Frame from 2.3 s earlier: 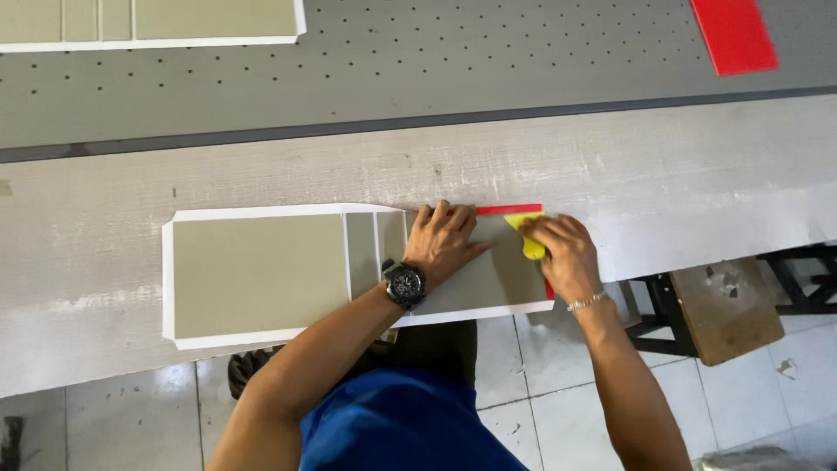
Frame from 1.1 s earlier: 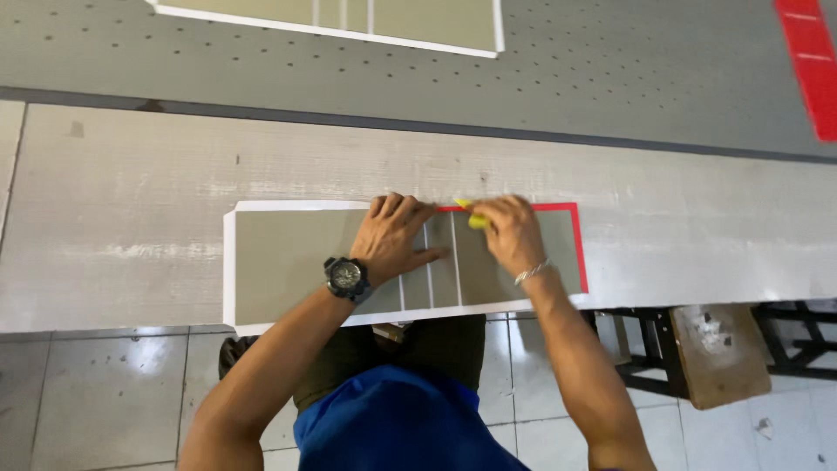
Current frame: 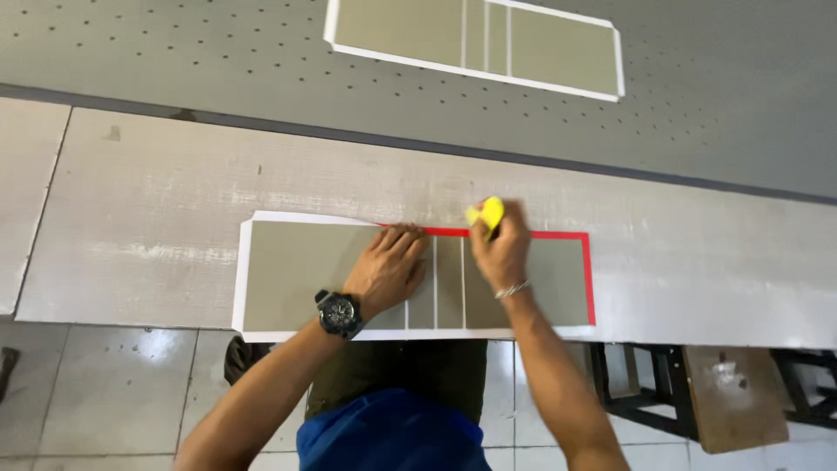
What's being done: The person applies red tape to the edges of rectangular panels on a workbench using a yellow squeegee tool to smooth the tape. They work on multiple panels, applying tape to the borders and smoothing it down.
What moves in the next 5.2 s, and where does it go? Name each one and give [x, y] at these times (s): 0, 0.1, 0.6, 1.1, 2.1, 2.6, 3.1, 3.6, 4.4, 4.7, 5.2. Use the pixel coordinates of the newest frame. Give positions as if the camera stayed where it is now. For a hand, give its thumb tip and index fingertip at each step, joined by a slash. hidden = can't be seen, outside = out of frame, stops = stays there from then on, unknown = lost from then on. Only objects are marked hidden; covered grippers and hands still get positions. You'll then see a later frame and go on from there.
yellow plastic squeegee: [488, 213] [517, 172] [547, 85] [735, 261] [462, 220] [598, 220] [442, 218] [397, 242] [388, 202] [314, 227] [335, 188]
grey panel with red wrapping: [416, 279] [414, 277] [413, 280] [411, 282] [452, 269] [445, 267] [448, 271] [444, 271] [441, 268] [441, 269] [451, 273]
grey panel with red wrapping: [477, 35] [477, 35] [540, 55] [725, 235] [755, 276] stops
left hand: [422, 263]/[428, 242] [424, 260]/[426, 242] [411, 255]/[415, 243] [421, 254]/[413, 217] [451, 242]/[435, 220] [429, 273]/[425, 226] [397, 256]/[395, 216] [370, 245]/[357, 213] [341, 283]/[324, 251] [342, 296]/[324, 261] [342, 283]/[325, 259]
right hand: [481, 216]/[483, 206] [515, 160]/[512, 163] [544, 93]/[541, 70] [725, 285]/[728, 257] [462, 226]/[458, 221] [589, 212]/[587, 206] [427, 218]/[430, 214] [394, 254]/[384, 257] [375, 204]/[368, 200] [302, 245]/[296, 237] [328, 198]/[345, 184]

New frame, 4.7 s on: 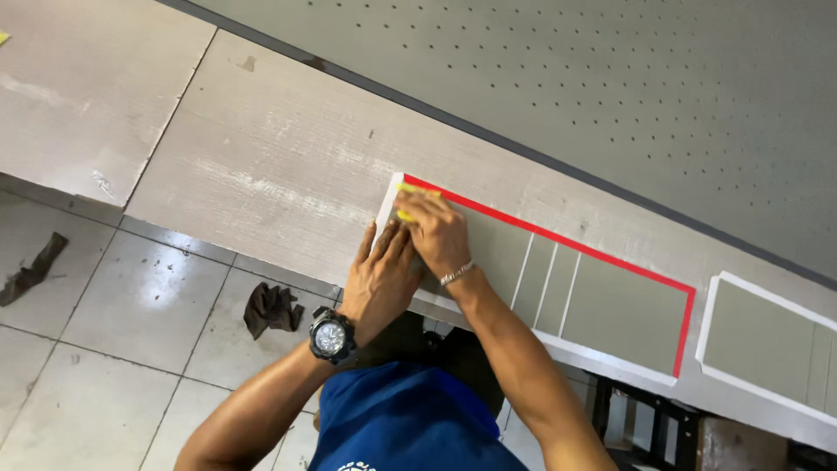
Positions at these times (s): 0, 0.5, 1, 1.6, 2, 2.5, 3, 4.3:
yellow plastic squeegee: [413, 200] [437, 168] [704, 297] [684, 345] [675, 349] [510, 344] [680, 370] [664, 334]
grey panel with red wrapping: [528, 273] [530, 280] [529, 283] [478, 246] [485, 256] [518, 297] [494, 294] [441, 295]
left hand: [421, 272]/[417, 235] [422, 260]/[413, 233] [496, 270]/[486, 234] [489, 188]/[484, 187] [438, 298]/[446, 309] [519, 312]/[538, 301] [501, 308]/[513, 295] [615, 298]/[636, 292]
right hand: [397, 213]/[394, 205] [427, 176]/[446, 166] [700, 296]/[712, 303] [680, 338]/[686, 344] [673, 343]/[677, 342] [507, 343]/[510, 338] [676, 370]/[690, 370] [658, 334]/[669, 335]

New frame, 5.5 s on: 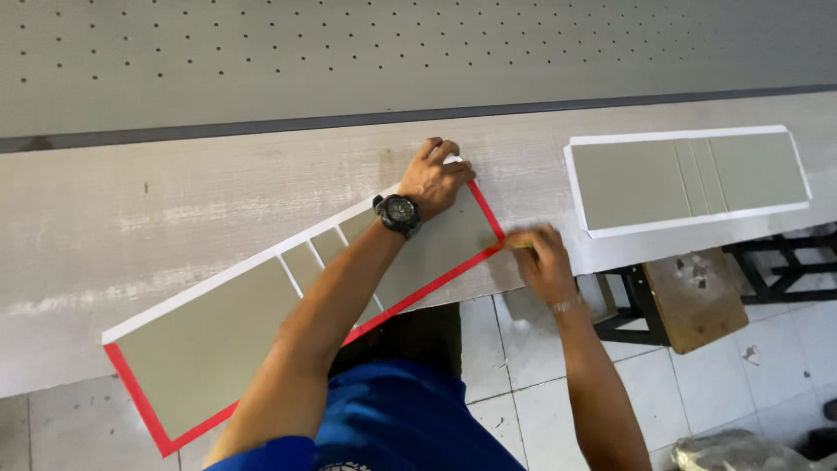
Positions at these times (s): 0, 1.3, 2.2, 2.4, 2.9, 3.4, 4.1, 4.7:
yellow plastic squeegee: [510, 245] [515, 193] [453, 232] [445, 277] [398, 252] [487, 178] [429, 194] [500, 181]
grey panel with red wrapping: [311, 294] [305, 267] [301, 266] [298, 267] [298, 264] [350, 254] stops
left hand: [465, 174]/[470, 177] [434, 259]/[416, 211] [406, 276]/[407, 236] [404, 277]/[405, 239] [397, 272]/[400, 236] [378, 243]/[354, 196] [368, 254]/[355, 208] [361, 245]/[354, 212]
right hand: [509, 244]/[506, 242] [506, 197]/[513, 193] [465, 239]/[447, 228] [454, 279]/[437, 272] [405, 265]/[398, 251] [482, 180]/[486, 168] [435, 197]/[420, 188] [496, 188]/[500, 181]

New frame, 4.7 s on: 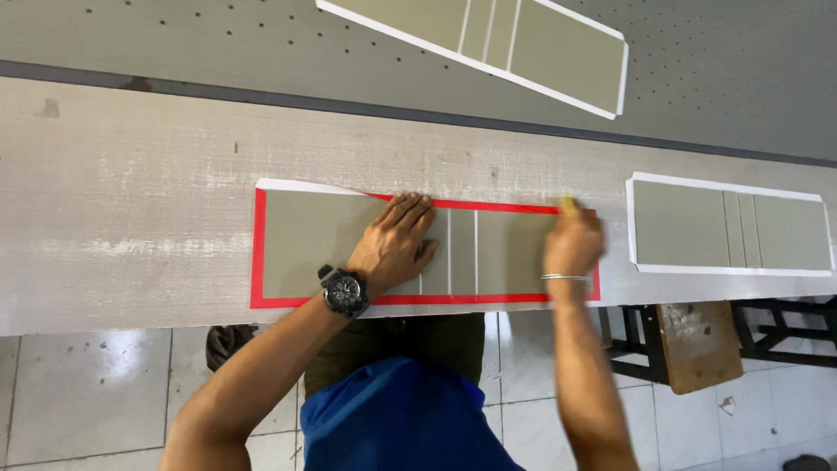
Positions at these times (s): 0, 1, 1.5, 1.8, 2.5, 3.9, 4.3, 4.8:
yellow plastic squeegee: [569, 205] [393, 252] [395, 203] [394, 196] [342, 203] [705, 240] [594, 252] [577, 272]
grey panel with red wrapping: [429, 250] [397, 310] [298, 329] [304, 382] [339, 343] [434, 248] outside outside
grey panel with red wrapping: [735, 229] [735, 229] [735, 229] [735, 229] [735, 229] [746, 237] [652, 240] [532, 234]
left hand: [435, 245]/[435, 212] [352, 224]/[353, 204] [347, 244]/[347, 212] [325, 246]/[335, 214] [273, 216]/[279, 212] [236, 152]/[226, 162] [339, 401]/[332, 399] [368, 55]/[364, 55]
right hand: [564, 212]/[569, 206] [399, 254]/[387, 251] [403, 216]/[399, 200] [395, 203]/[396, 196] [359, 204]/[335, 202] [706, 235]/[702, 239] [593, 249]/[596, 258] [571, 267]/[583, 262]

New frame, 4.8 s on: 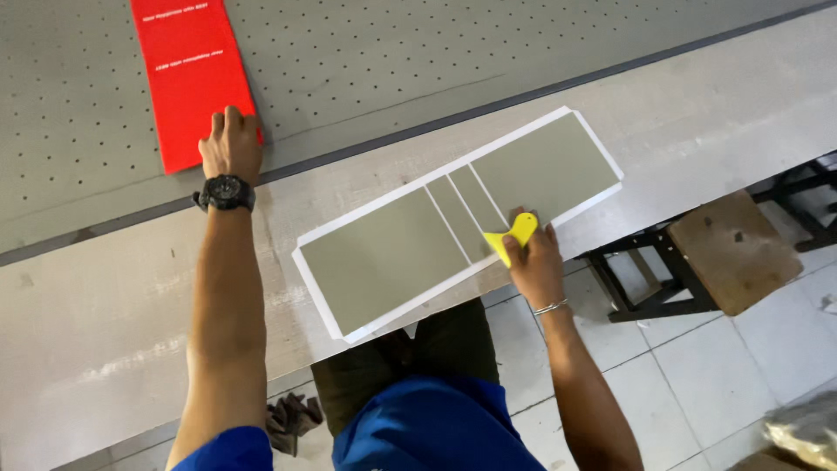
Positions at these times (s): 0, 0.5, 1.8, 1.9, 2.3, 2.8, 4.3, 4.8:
yellow plastic squeegee: [511, 238] [479, 258] [525, 163] [514, 140] [498, 144] [542, 210] [573, 231] [491, 171]
grey panel with red wrapping: [191, 55] outside stops
grey panel with red wrapping: [459, 220] [335, 258] [324, 275] [320, 280] [321, 279] [316, 276] [314, 287] [286, 298]
left hand: [252, 130]/[246, 132] [412, 196]/[413, 170] [466, 235]/[467, 213] [465, 233]/[465, 211] [464, 231]/[463, 209] [466, 198]/[506, 158] [477, 204]/[481, 202] [433, 247]/[393, 205]
right hand: [501, 236]/[516, 226] [469, 258]/[476, 249] [516, 164]/[525, 159] [506, 139]/[515, 134] [495, 153]/[496, 145] [530, 217]/[533, 211] [564, 237]/[565, 233] [485, 181]/[491, 174]

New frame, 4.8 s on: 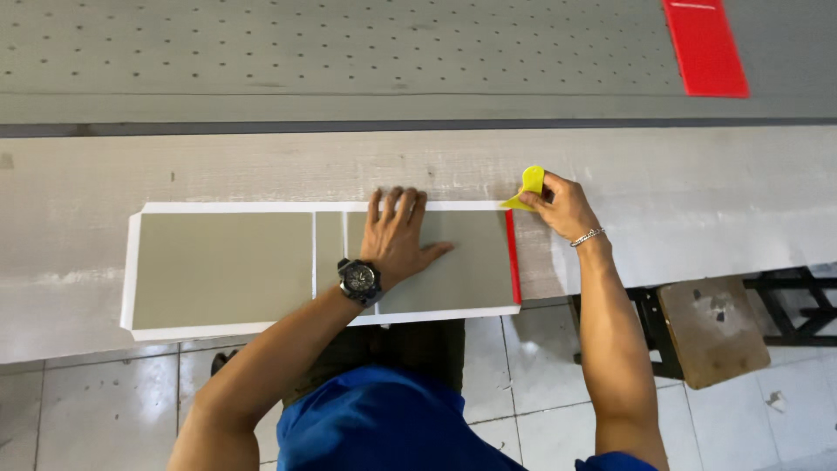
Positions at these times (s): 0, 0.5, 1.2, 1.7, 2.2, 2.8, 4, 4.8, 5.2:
yellow plastic squeegee: [527, 188] [523, 190] [496, 236] [527, 219] [478, 259] [451, 196] [419, 189] [476, 198] [341, 219]
grey panel with red wrapping: [324, 266] [324, 267] [323, 259] [315, 258] [307, 265] [391, 257] [378, 259] stops
left hand: [450, 248]/[423, 195] [451, 246]/[424, 201] [456, 252]/[438, 219] [427, 278]/[425, 228] [392, 258]/[407, 214] [411, 239]/[399, 205] [350, 257]/[330, 210] [336, 268]/[322, 226] [294, 254]/[270, 211]
right hand: [519, 197]/[526, 192] [517, 197]/[527, 196] [506, 252]/[490, 232] [526, 225]/[528, 220] [481, 259]/[477, 257] [457, 200]/[447, 196] [414, 194]/[405, 188] [475, 209]/[474, 207] [345, 227]/[348, 225]

